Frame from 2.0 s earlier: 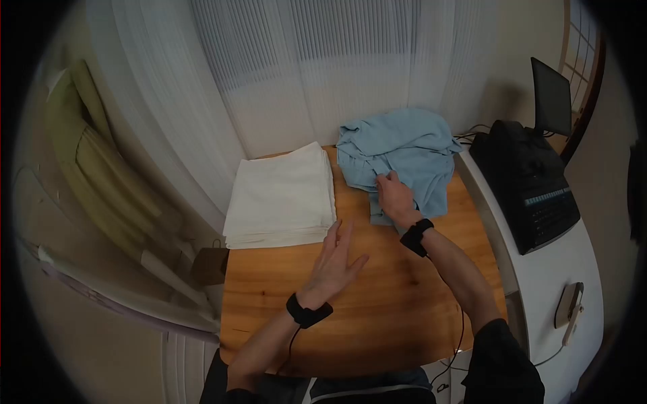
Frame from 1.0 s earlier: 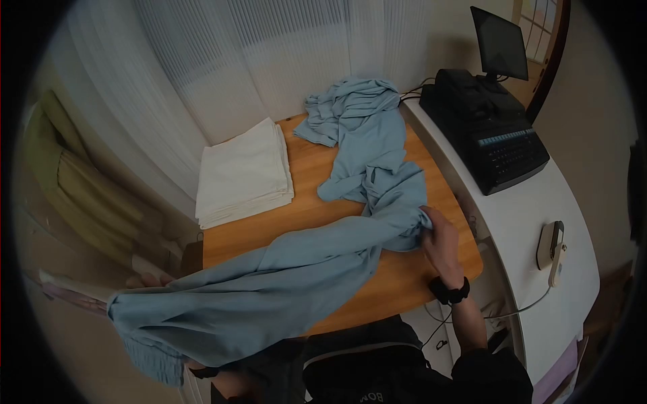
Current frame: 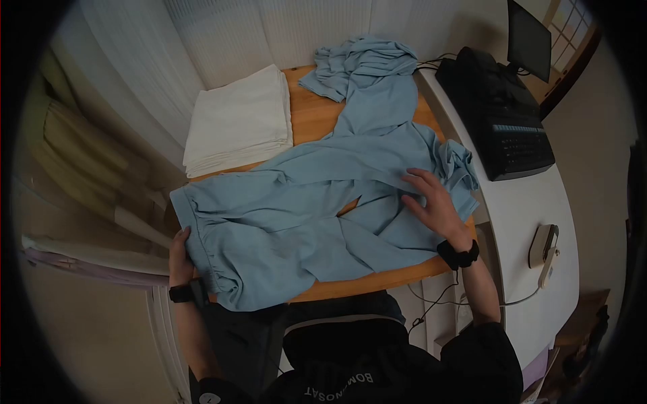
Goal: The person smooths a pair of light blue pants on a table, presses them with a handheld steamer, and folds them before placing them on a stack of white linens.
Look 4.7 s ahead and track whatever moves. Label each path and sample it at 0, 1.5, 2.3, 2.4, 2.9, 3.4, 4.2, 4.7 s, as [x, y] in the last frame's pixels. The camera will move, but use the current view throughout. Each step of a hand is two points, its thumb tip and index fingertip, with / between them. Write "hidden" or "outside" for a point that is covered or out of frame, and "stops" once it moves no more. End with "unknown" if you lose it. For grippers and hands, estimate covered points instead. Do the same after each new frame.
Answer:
light blue pants: [318, 217] [331, 239] [328, 207] [325, 211] [337, 212] [351, 211] [338, 218] [353, 210]
left hand: [186, 227]/[196, 223] [188, 237]/[172, 213] [176, 185]/[171, 176] [194, 185]/[182, 171] [274, 286]/[255, 233] [274, 287]/[256, 231] [258, 274]/[243, 222] [225, 268]/[211, 246]
right hand: [406, 201]/[406, 178] [495, 193]/[488, 190] [453, 116]/[458, 111] [432, 126]/[437, 112] [440, 159]/[450, 147] [460, 229]/[466, 222] [539, 211]/[537, 224] [457, 234]/[466, 220]

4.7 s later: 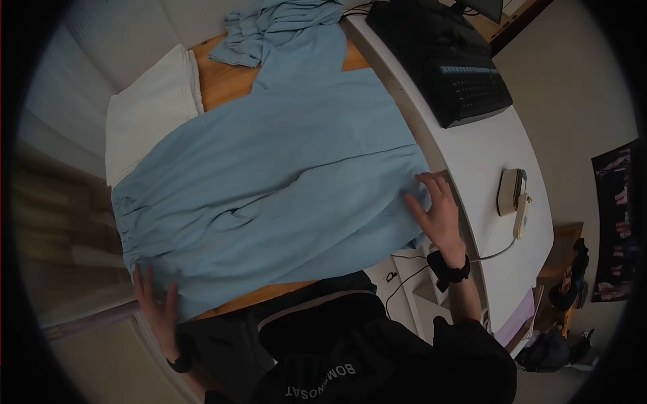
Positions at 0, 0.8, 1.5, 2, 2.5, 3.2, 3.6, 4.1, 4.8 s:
light blue pants: [283, 192] [261, 197] [253, 215] [254, 202] [260, 198] [244, 202] [278, 192] [267, 199] [264, 192]
left hand: [173, 287]/[152, 267] [110, 299]/[98, 291] [100, 304]/[106, 290] [151, 283]/[126, 271] [269, 217]/[258, 183] [211, 215]/[181, 188] unknown
right hand: [413, 196]/[422, 178] [468, 213]/[463, 219] [467, 221]/[458, 213] [458, 212]/[449, 204] [393, 203]/[415, 175] [352, 150]/[353, 118] [395, 141]/[403, 118] [303, 115]/[316, 88] [370, 179]/[373, 133]

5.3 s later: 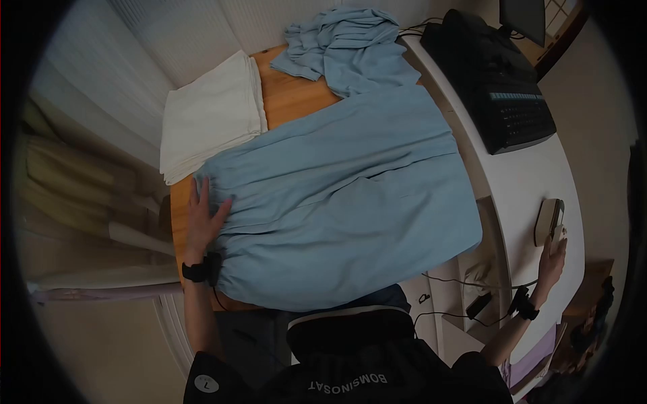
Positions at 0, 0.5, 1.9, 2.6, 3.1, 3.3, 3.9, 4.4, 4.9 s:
light blue pants: [339, 197] [315, 203] [307, 211] [319, 205] [311, 208] [303, 209] [317, 208] [327, 209] [335, 209]
cream handheld steamer: [551, 226] [443, 177] [336, 216] [247, 302] [459, 212] [414, 203] [343, 162] [426, 171] [441, 228]
left hand: [227, 202]/[207, 179] [221, 249]/[205, 247] [182, 218]/[188, 213] [176, 249]/[181, 247] [124, 263]/[129, 261] [120, 260]/[128, 259] [253, 250]/[223, 219] unknown
right hand: [551, 239]/[564, 239] [448, 217]/[442, 212] [356, 248]/[351, 244] [265, 341]/[265, 321] [463, 241]/[458, 237] [411, 242]/[412, 230] [365, 177]/[361, 188] [430, 209]/[428, 199] [462, 264]/[455, 255]

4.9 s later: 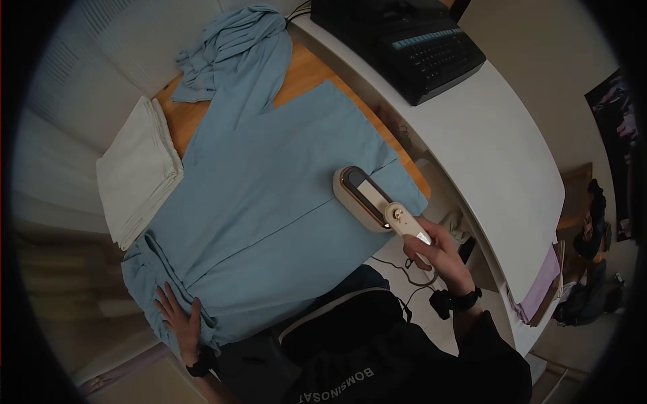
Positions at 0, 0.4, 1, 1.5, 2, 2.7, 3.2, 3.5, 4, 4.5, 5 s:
light blue pants: [273, 217] [271, 218] [260, 220] [250, 222] [228, 235] [227, 240] [194, 270] [206, 270] [211, 280] [278, 257] [286, 255]
cream handheld steamer: [374, 206] [357, 123] [373, 225] [512, 173] stops
left hand: [197, 301]/[166, 284] [183, 266]/[156, 253] unknown
right hand: [408, 239]/[398, 229] [381, 143]/[378, 145] [410, 256]/[402, 247] [530, 196]/[525, 201] [462, 159]/[464, 142] [288, 111]/[276, 104] [277, 99]/[271, 97] [281, 99]/[270, 95] [404, 144]/[409, 141] [444, 163]/[450, 166] [427, 206]/[423, 194]

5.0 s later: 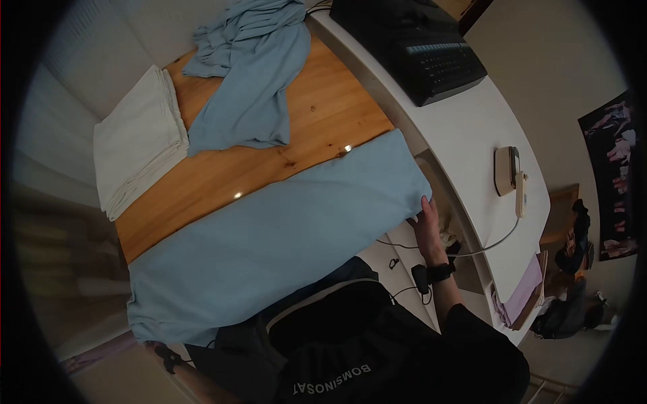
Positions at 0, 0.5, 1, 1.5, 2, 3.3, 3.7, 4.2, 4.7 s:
light blue pants: [283, 237] [281, 246] [216, 260] [249, 251] [271, 187] [213, 234] [233, 217] [256, 221] [227, 232]
left hand: [142, 337]/[143, 330] [122, 320]/[121, 315] [122, 324]/[122, 313] [184, 354]/[183, 340] [223, 307]/[229, 290] [112, 325]/[115, 315] [96, 324]/[98, 310] [94, 335]/[101, 322] [91, 340]/[95, 326]
right hand: [425, 198]/[420, 189] [449, 121]/[441, 130] [463, 84]/[449, 89] [482, 48]/[466, 51] outside [401, 124]/[398, 124] [397, 112]/[397, 102] [410, 178]/[416, 177] [429, 146]/[428, 152]

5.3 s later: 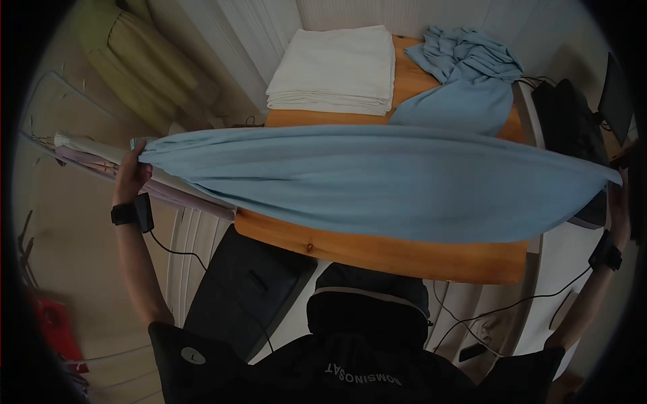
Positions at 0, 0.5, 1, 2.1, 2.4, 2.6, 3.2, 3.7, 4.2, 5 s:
light blue pants: [384, 182] [367, 160] [373, 176] [425, 186] [422, 189] [419, 189] [357, 155] [344, 176] [344, 179] [352, 188]
left hand: [140, 141]/[145, 149] [167, 162]/[176, 158] [153, 159]/[161, 155] [401, 218]/[412, 178] [414, 224]/[416, 184] [416, 223]/[420, 202] [342, 199]/[352, 184] [286, 215]/[270, 202] [265, 240]/[264, 230] [279, 220]/[264, 223]
right hand: [617, 183]/[618, 175] [564, 220]/[561, 218] [541, 248]/[538, 250] [543, 240]/[542, 236] [543, 240]/[541, 237] [544, 241]/[542, 237] [381, 102]/[391, 85] [338, 242]/[332, 219] [350, 248]/[345, 231] [414, 259]/[425, 261]

